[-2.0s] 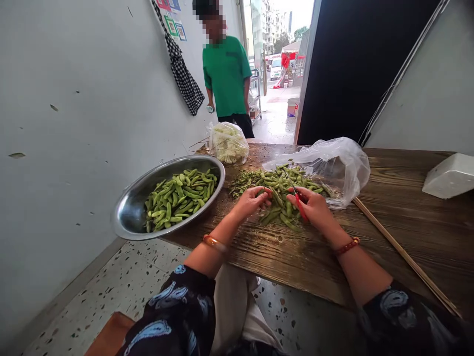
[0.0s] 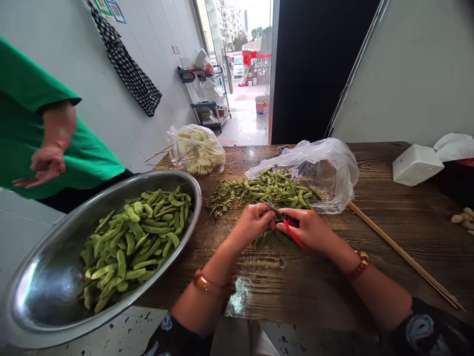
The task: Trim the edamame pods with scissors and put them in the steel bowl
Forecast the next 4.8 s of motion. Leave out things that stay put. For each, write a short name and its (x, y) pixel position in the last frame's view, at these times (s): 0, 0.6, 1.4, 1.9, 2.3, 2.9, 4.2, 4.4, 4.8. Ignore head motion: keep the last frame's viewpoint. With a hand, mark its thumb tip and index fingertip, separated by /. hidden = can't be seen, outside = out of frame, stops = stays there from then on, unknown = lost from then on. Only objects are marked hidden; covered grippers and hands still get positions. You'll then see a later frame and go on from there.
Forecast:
red-handled scissors: (286, 224) (287, 220) (289, 218) (288, 219) (287, 223) (294, 217) (292, 219) (289, 218) (286, 222)
green edamame pod: (275, 215) (272, 209) (264, 199) (278, 208) (279, 212) (263, 203) hidden hidden hidden
left hand: (279, 213)/(275, 225) (271, 209)/(270, 211) (262, 198)/(256, 200) (277, 206)/(275, 213) (281, 210)/(279, 218) (265, 202)/(266, 206) (268, 204)/(272, 203) (270, 206)/(269, 206) (280, 214)/(276, 212)
right hand: (277, 226)/(275, 218) (278, 224)/(279, 219) (279, 221)/(279, 203) (279, 222)/(279, 205) (277, 226)/(277, 207) (282, 216)/(282, 204) (280, 219)/(280, 206) (279, 222)/(278, 207) (277, 227)/(275, 210)

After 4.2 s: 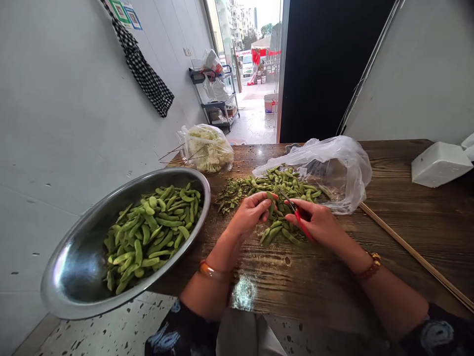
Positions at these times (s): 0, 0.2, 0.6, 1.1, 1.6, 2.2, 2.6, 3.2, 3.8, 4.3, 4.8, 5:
red-handled scissors: (298, 217) (296, 216) (293, 220) (293, 220) (293, 221) (295, 218) (296, 215) (298, 217) (302, 217) (307, 211) (306, 215) (305, 214)
green edamame pod: (271, 203) (274, 199) (278, 206) (280, 208) (280, 209) (279, 204) (268, 196) (279, 203) (259, 201) hidden hidden hidden
green edamame pod: hidden hidden hidden hidden hidden hidden hidden hidden hidden (273, 233) (276, 228) (276, 223)
left hand: (274, 201)/(278, 200) (277, 203)/(275, 203) (286, 211)/(283, 210) (288, 209)/(287, 213) (286, 210)/(284, 217) (281, 206)/(280, 208) (263, 193)/(261, 194) (277, 200)/(274, 203) (265, 193)/(260, 198) (280, 216)/(278, 216) (278, 226)/(280, 225) (273, 229)/(279, 224)
right hand: (286, 216)/(286, 204) (285, 219)/(284, 205) (283, 224)/(282, 207) (283, 225)/(284, 206) (284, 223)/(282, 212) (285, 219)/(283, 214) (285, 217)/(285, 204) (285, 217)/(285, 207) (287, 215)/(286, 211) (292, 209)/(290, 202) stops

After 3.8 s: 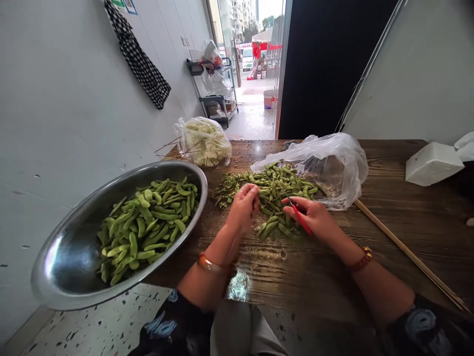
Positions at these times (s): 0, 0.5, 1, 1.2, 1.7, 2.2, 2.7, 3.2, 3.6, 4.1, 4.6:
red-handled scissors: (298, 213) (303, 206) (302, 210) (301, 210) (300, 211) (294, 213) (289, 215) stops
green edamame pod: hidden (270, 228) (272, 223) (272, 219) (267, 199) (269, 197) (272, 199) (276, 202) (275, 201) (274, 194) (275, 201)
left hand: (262, 188)/(257, 193) (277, 211)/(275, 211) (274, 221)/(276, 220) (270, 224)/(275, 219) (272, 198)/(272, 199) (272, 197)/(275, 195) (279, 201)/(275, 201) (285, 206)/(281, 207) (282, 204)/(279, 206) (272, 195)/(268, 198) (276, 198)/(271, 199)
right hand: (284, 210)/(282, 206) (289, 204)/(286, 197) (287, 205)/(286, 198) (287, 206)/(285, 198) (285, 209)/(284, 199) (282, 214)/(282, 201) (280, 220)/(278, 204) (278, 220)/(277, 206) (279, 219)/(276, 209) (280, 215)/(280, 205) (279, 218)/(279, 203)

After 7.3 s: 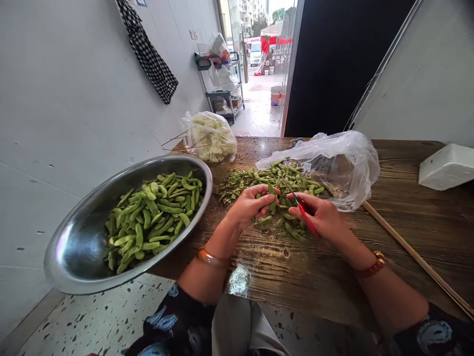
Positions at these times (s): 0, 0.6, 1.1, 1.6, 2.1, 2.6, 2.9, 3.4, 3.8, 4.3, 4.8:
green edamame pod: (272, 197) (280, 199) (281, 201) (281, 203) (281, 204) (273, 192) (278, 192) (282, 194) (273, 191) hidden hidden
left hand: (279, 196)/(280, 193) (287, 203)/(284, 203) (287, 202)/(285, 207) (285, 203)/(285, 210) (281, 206)/(282, 208) (270, 187)/(266, 188) (275, 192)/(271, 191) (279, 195)/(274, 195) (271, 188)/(266, 190) (277, 205)/(272, 204) (270, 213)/(269, 213)
right hand: (289, 210)/(288, 198) (287, 216)/(285, 204) (286, 218)/(284, 201) (286, 218)/(284, 210) (286, 219)/(291, 224) (286, 212)/(285, 201) (286, 212)/(287, 199) stops

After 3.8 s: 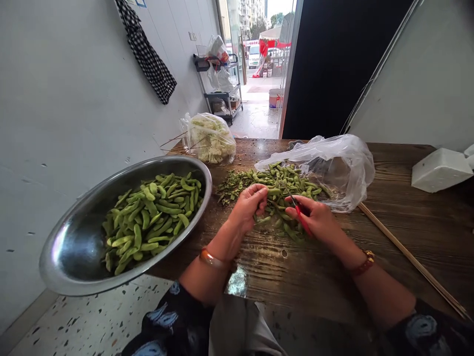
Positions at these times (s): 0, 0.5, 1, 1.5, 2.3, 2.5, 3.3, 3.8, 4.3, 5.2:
green edamame pod: hidden hidden (267, 210) (266, 195) (279, 201) (279, 202) (279, 202) (275, 197) (279, 202) (293, 203)
left hand: (270, 190)/(266, 192) (276, 206)/(271, 205) (269, 214)/(268, 214) (266, 188)/(263, 188) (283, 201)/(280, 202) (284, 201)/(281, 205) (282, 201)/(278, 206) (277, 193)/(272, 196) (281, 198)/(276, 199) (298, 208)/(291, 211)
right hand: (287, 210)/(286, 201) (291, 206)/(289, 197) (288, 208)/(287, 199) (285, 213)/(284, 202) (284, 216)/(284, 204) (283, 218)/(284, 205) (282, 219)/(281, 217) (287, 212)/(282, 208) (283, 215)/(284, 202) (293, 208)/(291, 197)

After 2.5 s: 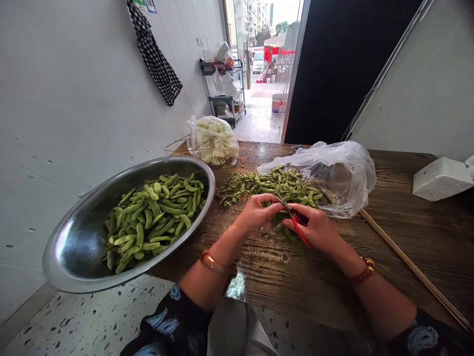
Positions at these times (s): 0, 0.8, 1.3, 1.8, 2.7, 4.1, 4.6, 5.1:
red-handled scissors: (294, 220) (296, 221) (303, 216) (295, 219) (305, 211) (309, 211) (344, 192) (345, 188)
green edamame pod: (281, 206) (281, 206) (277, 200) (281, 206) (295, 207) hidden hidden hidden
left hand: (286, 205)/(283, 208) (284, 204)/(280, 209) (279, 197)/(274, 200) (283, 201)/(278, 202) (301, 212)/(293, 215) unknown
right hand: (284, 221)/(285, 209) (284, 222)/(283, 220) (289, 216)/(283, 212) (285, 219)/(285, 205) (294, 212)/(293, 201) (299, 204)/(294, 196) (338, 180)/(329, 177) (341, 176)/(332, 176)

